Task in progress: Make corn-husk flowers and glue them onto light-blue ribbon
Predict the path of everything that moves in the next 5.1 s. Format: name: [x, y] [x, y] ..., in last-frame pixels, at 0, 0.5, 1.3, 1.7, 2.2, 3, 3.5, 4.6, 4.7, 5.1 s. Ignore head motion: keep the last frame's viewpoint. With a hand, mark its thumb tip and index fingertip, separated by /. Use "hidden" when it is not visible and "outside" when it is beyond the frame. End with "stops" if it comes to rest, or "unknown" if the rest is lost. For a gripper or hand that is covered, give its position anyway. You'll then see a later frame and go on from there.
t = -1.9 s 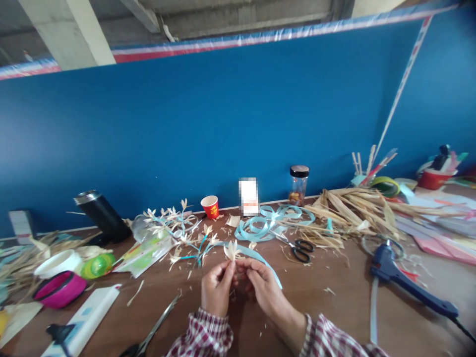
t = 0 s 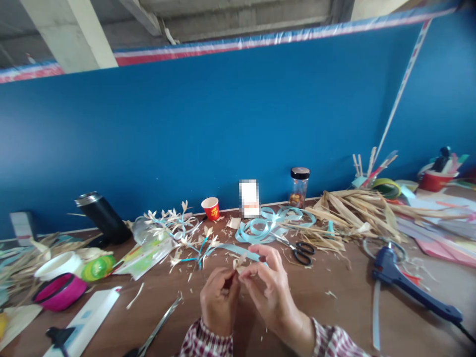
right hand: [249, 274]/[244, 277] [249, 271]/[246, 274] [243, 283]/[240, 284] [253, 257]/[252, 268] [244, 268]/[245, 272] [243, 274]/[247, 274] [244, 268]/[244, 267] [243, 266]/[246, 273] [240, 271]/[242, 271] [239, 274]/[240, 273]

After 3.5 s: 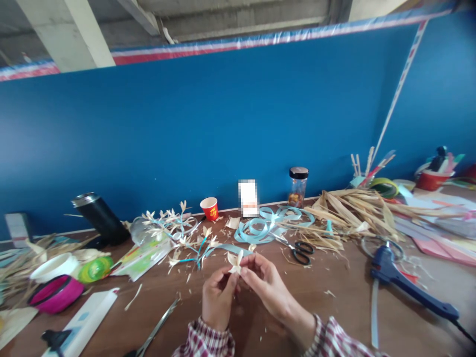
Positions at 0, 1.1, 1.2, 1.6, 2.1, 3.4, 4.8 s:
right hand: [243, 268]/[242, 267] [242, 267]/[244, 273] [239, 272]/[241, 272] [238, 274]/[239, 273] [243, 269]/[244, 273] [246, 265]/[250, 251] [246, 262]/[249, 253]

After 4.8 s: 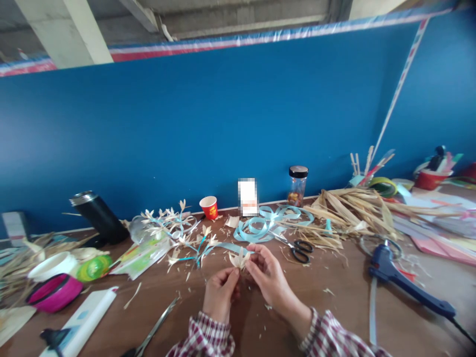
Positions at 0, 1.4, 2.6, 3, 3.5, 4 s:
left hand: [239, 268]/[241, 275] [240, 270]/[238, 269] [237, 274]/[238, 276] [236, 274]/[235, 263] [238, 278]/[244, 273] [231, 265]/[235, 272]
right hand: [246, 261]/[248, 251] [241, 266]/[242, 271] [239, 270]/[239, 274] [239, 271]/[238, 275] [242, 268]/[242, 276] [245, 274]/[241, 273]

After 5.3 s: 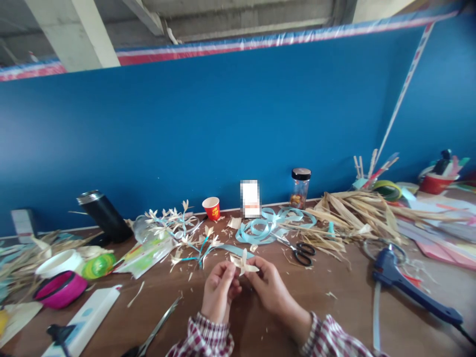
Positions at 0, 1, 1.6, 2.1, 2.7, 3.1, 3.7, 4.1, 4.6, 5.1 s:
left hand: [236, 264]/[234, 268] [246, 275]/[248, 276] [245, 275]/[243, 281] [244, 273]/[245, 278] [239, 270]/[239, 271] [239, 268]/[241, 269] [242, 271]/[245, 266] [241, 273]/[245, 270] stops
right hand: [244, 269]/[244, 273] [248, 274]/[252, 264] [248, 275]/[248, 264] [247, 273]/[251, 267] [241, 280]/[248, 274] [241, 277]/[239, 271] [243, 269]/[240, 264] [243, 269]/[241, 268] stops

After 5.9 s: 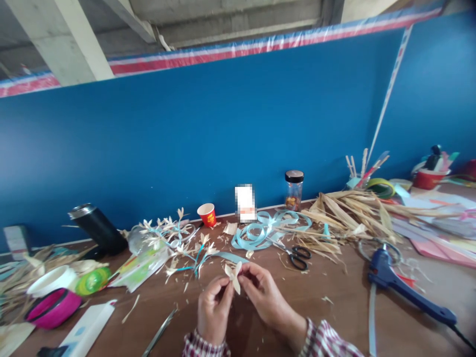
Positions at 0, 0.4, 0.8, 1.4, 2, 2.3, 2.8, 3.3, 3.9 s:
left hand: [233, 283]/[236, 283] [233, 282]/[235, 281] [236, 283]/[237, 282] [236, 284]/[240, 283] [235, 285]/[238, 284] [235, 285]/[238, 288] [236, 287]/[241, 286] [235, 285]/[237, 286] [232, 295]/[235, 296]
right hand: [239, 276]/[236, 278] [236, 282]/[241, 278] [236, 285]/[238, 279] [240, 285]/[232, 286] [239, 290]/[231, 292] [239, 290]/[232, 290] [239, 292]/[231, 292] [248, 276]/[240, 264] [244, 281]/[246, 286]

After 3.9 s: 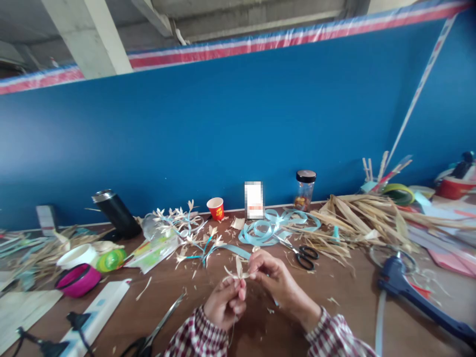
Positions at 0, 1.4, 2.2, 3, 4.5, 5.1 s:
cream corn-husk flower: [239, 274] [253, 291] [251, 282] [237, 266] stops
left hand: [240, 284]/[242, 286] [254, 289]/[255, 301] [252, 285]/[252, 284] [240, 272]/[240, 266] [243, 271]/[245, 274] [242, 271]/[245, 275]
right hand: [252, 273]/[254, 278] [252, 269]/[255, 278] [253, 262]/[255, 272] [241, 279]/[243, 281] [243, 271]/[244, 282] [244, 271]/[245, 281]

